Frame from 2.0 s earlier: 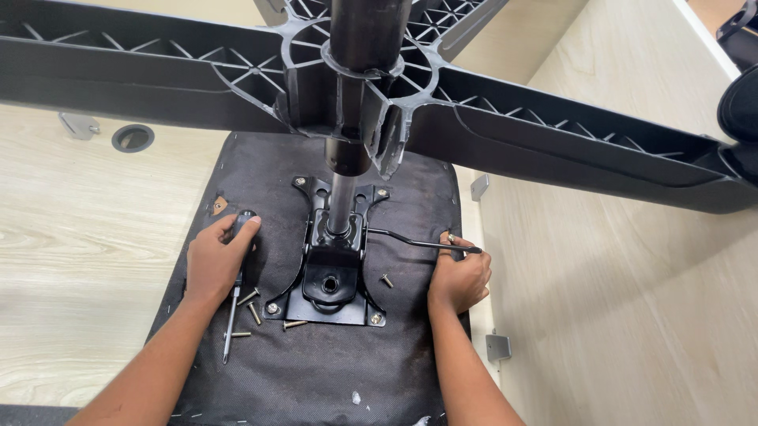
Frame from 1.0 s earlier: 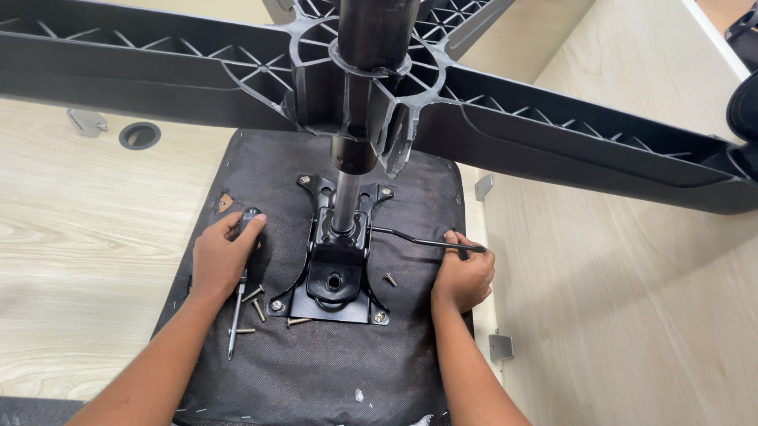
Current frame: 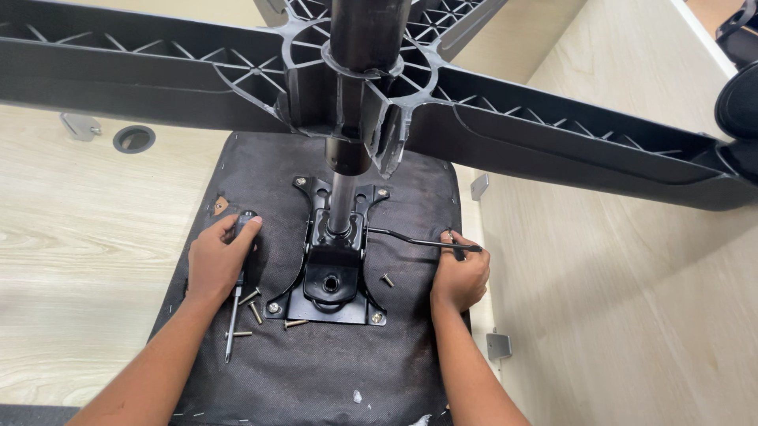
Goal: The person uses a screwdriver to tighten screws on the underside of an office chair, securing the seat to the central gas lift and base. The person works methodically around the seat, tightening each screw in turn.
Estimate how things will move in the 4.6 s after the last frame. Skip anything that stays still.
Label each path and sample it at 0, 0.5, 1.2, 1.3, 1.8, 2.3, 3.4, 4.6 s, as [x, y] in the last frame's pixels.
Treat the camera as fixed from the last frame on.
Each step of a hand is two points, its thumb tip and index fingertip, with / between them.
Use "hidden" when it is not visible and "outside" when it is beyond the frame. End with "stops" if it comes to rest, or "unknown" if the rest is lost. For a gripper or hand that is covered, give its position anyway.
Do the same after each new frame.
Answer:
black-handled screwdriver: [239, 275] [241, 275] [309, 259] [310, 260] [357, 242] [414, 263] [504, 221] [487, 204]
left hand: [258, 220]/[251, 225] [256, 218]/[255, 231] [295, 198]/[284, 226] [295, 199]/[282, 228] [281, 230]/[276, 228] [284, 266]/[285, 250] stops
right hand: [444, 234]/[453, 238] [430, 234]/[466, 253] [292, 256]/[322, 249] [285, 259]/[319, 247] [334, 232]/[348, 256] [402, 234]/[392, 257] [502, 212]/[511, 210] [481, 194]/[491, 191]

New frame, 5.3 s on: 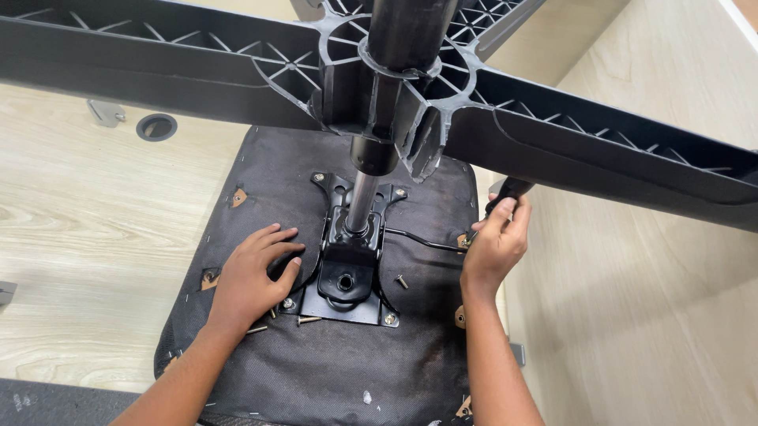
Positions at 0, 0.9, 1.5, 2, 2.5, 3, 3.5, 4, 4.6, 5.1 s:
right hand: [505, 195]/[502, 190] [484, 196]/[495, 190] [492, 189]/[511, 193] [499, 190]/[520, 181] [519, 188]/[527, 179] [502, 181]/[534, 174] [522, 181]/[547, 179] [529, 181]/[570, 165] [527, 184]/[547, 164] [533, 187]/[534, 170]

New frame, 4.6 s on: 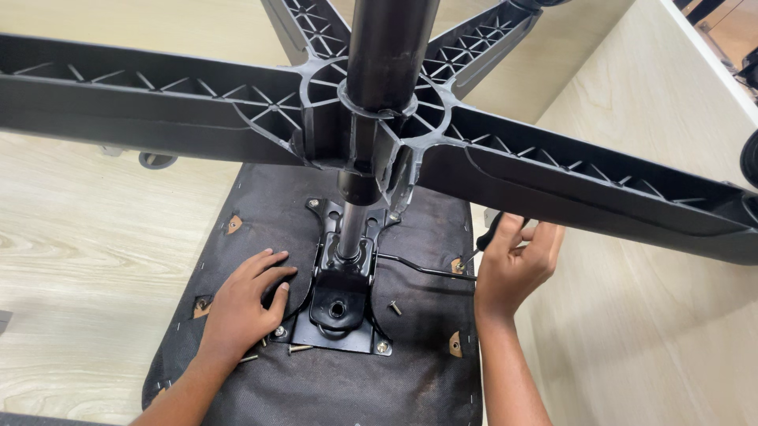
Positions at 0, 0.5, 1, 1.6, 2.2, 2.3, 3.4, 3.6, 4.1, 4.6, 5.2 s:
right hand: [513, 213]/[532, 193] [519, 216]/[519, 200] [522, 216]/[521, 197] [514, 216]/[523, 202] [520, 217]/[520, 210] [522, 219]/[517, 214] [507, 211]/[516, 203] [515, 210]/[519, 203] [504, 213]/[518, 203] [499, 215]/[515, 209] [504, 218]/[506, 211]

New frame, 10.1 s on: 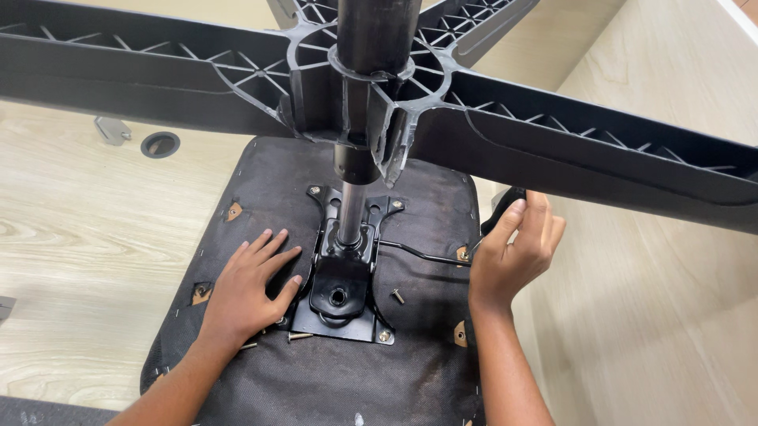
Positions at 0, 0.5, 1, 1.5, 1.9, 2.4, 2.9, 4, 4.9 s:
right hand: [515, 201]/[517, 193] [506, 196]/[509, 185] [497, 190]/[506, 189] [495, 189]/[507, 190] [496, 190]/[507, 190] [498, 191]/[508, 184] [512, 197]/[513, 185] [535, 206]/[534, 195] [520, 202]/[518, 185]

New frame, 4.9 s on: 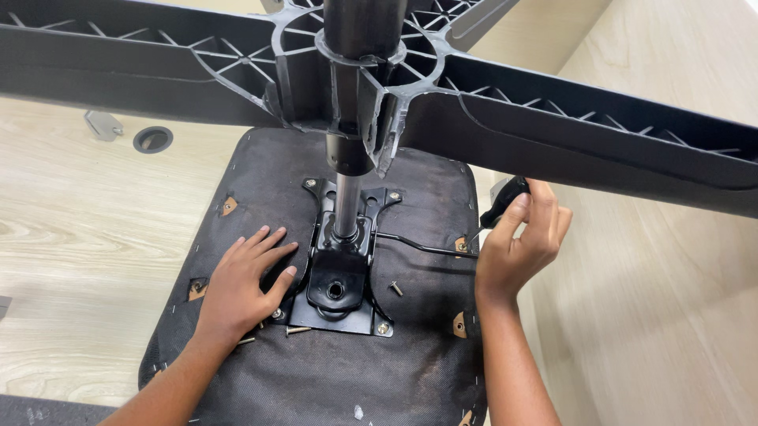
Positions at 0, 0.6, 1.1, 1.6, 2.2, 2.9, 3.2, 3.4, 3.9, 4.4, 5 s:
right hand: [522, 194]/[520, 177] [513, 188]/[520, 184] [506, 186]/[513, 180] [519, 195]/[519, 178] [513, 191]/[512, 175] [504, 184]/[524, 181] [511, 198]/[533, 176] [507, 201]/[536, 177] [501, 198]/[525, 174] [494, 197]/[515, 171] [496, 192]/[524, 174]

